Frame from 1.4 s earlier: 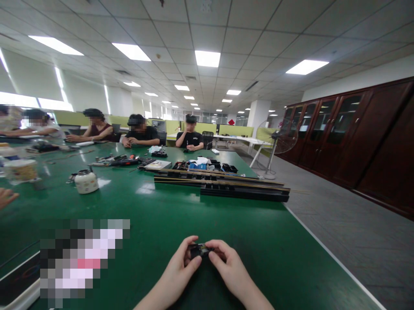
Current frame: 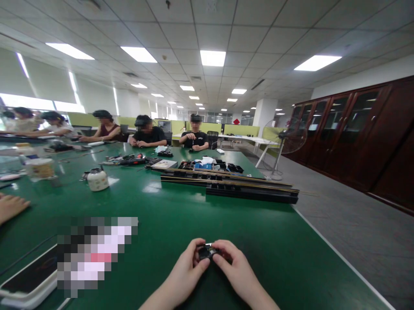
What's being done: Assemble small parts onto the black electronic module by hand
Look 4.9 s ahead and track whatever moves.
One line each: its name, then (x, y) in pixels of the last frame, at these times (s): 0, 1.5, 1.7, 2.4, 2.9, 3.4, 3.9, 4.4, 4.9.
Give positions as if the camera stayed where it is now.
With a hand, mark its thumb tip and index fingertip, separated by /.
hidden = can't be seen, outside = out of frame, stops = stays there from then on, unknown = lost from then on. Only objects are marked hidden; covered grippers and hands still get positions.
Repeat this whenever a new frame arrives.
small silver-edged part: (209, 246) (209, 245) (208, 246) (226, 236) (244, 228) (232, 234) (210, 251) (208, 250) (206, 247)
left hand: (207, 259)/(207, 243) (203, 262)/(208, 246) (203, 260)/(207, 244) (201, 260)/(205, 243) (201, 258)/(203, 242) (201, 260)/(204, 244) (200, 265)/(205, 247) (201, 264)/(206, 248) (204, 254)/(205, 243)
right hand: (214, 255)/(210, 248) (214, 257)/(209, 251) (214, 255)/(209, 249) (227, 240)/(226, 230) (244, 231)/(244, 223) (233, 240)/(231, 233) (214, 257)/(209, 248) (213, 264)/(207, 255) (212, 257)/(206, 246)

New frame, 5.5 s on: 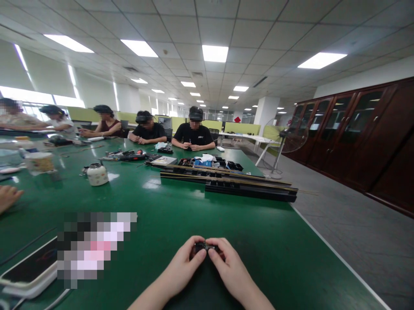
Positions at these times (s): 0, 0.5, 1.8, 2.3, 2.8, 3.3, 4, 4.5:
small silver-edged part: (206, 243) (208, 245) (207, 242) (230, 228) (251, 221) (214, 239) (210, 243) (207, 244)
right hand: (211, 249)/(204, 243) (211, 250)/(209, 242) (211, 247)/(209, 242) (230, 231)/(231, 222) (249, 224)/(251, 217) (215, 246)/(213, 237) (216, 249)/(209, 240) (215, 253)/(207, 247)

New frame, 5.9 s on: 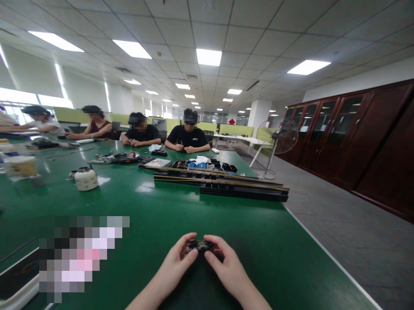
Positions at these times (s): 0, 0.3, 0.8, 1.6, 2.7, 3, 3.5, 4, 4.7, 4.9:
small silver-edged part: (202, 243) (203, 244) (204, 246) (202, 247) (200, 243) (200, 243) (201, 243) (214, 237) (233, 226) (236, 225)
left hand: (199, 249)/(198, 236) (200, 252)/(199, 240) (201, 253)/(202, 249) (201, 254)/(200, 244) (202, 258)/(199, 243) stops
right hand: (206, 253)/(203, 239) (206, 253)/(199, 248) (207, 254)/(203, 241) (205, 257)/(202, 241) (203, 254)/(201, 246) (204, 253)/(201, 246) (205, 254)/(201, 247) (214, 241)/(211, 233) (233, 228)/(232, 220) (235, 228)/(235, 220)

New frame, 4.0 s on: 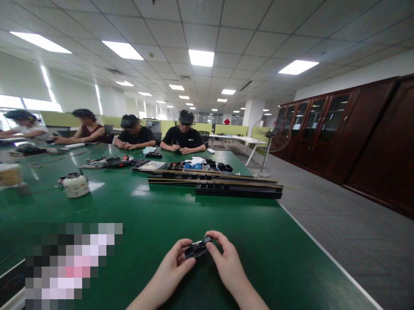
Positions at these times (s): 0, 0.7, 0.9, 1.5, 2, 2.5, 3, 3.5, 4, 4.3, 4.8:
small silver-edged part: (208, 239) (228, 225) (230, 225) (205, 242) (195, 247) (196, 247) (197, 246) (198, 245) (197, 245) (197, 246) (199, 243)
left hand: (196, 259)/(193, 244) (197, 262)/(194, 244) (196, 261)/(194, 244) (196, 261)/(194, 244) (196, 261)/(195, 245) (197, 259)/(194, 245) (194, 251)/(193, 243) (195, 254)/(193, 243) (191, 255)/(192, 239) (191, 253)/(192, 239) (194, 252)/(194, 247)
right hand: (208, 243)/(206, 234) (228, 228)/(227, 220) (229, 227)/(229, 220) (207, 249)/(204, 238) (201, 258)/(195, 252) (201, 259)/(196, 250) (203, 253)/(200, 239) (202, 250)/(202, 239) (202, 248)/(203, 240) (202, 247)/(203, 239) (204, 243)/(204, 237)

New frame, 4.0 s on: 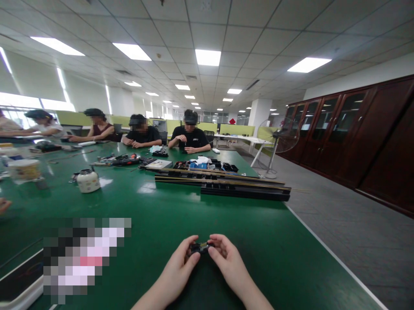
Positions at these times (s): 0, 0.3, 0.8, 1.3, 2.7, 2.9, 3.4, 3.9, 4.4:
small silver-edged part: (204, 245) (203, 245) (205, 242) (204, 242) (225, 229) (232, 227) (225, 232) (201, 245) (202, 244)
left hand: (198, 253)/(198, 238) (197, 252)/(199, 238) (200, 251)/(201, 245) (200, 248)/(200, 247) (201, 252)/(198, 241) (200, 252)/(197, 240) (200, 253)/(197, 240) (201, 254)/(199, 242) (200, 251)/(199, 243)
right hand: (209, 247)/(209, 239) (209, 247)/(209, 239) (211, 243)/(211, 237) (210, 244)/(209, 238) (225, 233)/(224, 225) (232, 228)/(232, 222) (224, 237)/(226, 228) (205, 255)/(202, 248) (207, 253)/(205, 239)

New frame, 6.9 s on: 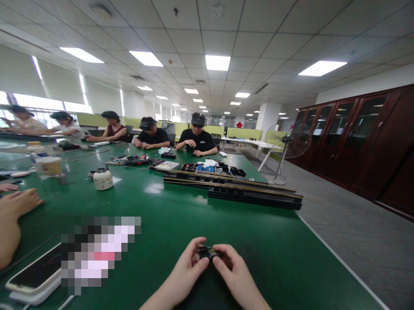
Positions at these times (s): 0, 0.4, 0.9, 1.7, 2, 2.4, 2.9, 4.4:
small silver-edged part: (211, 250) (212, 249) (211, 249) (249, 231) (257, 228) (221, 248) (211, 250) (211, 248)
right hand: (215, 256)/(211, 249) (215, 257)/(212, 251) (214, 259)/(211, 252) (248, 234)/(250, 226) (255, 232)/(256, 225) (222, 253)/(221, 246) (216, 263)/(212, 255) (217, 260)/(212, 249)

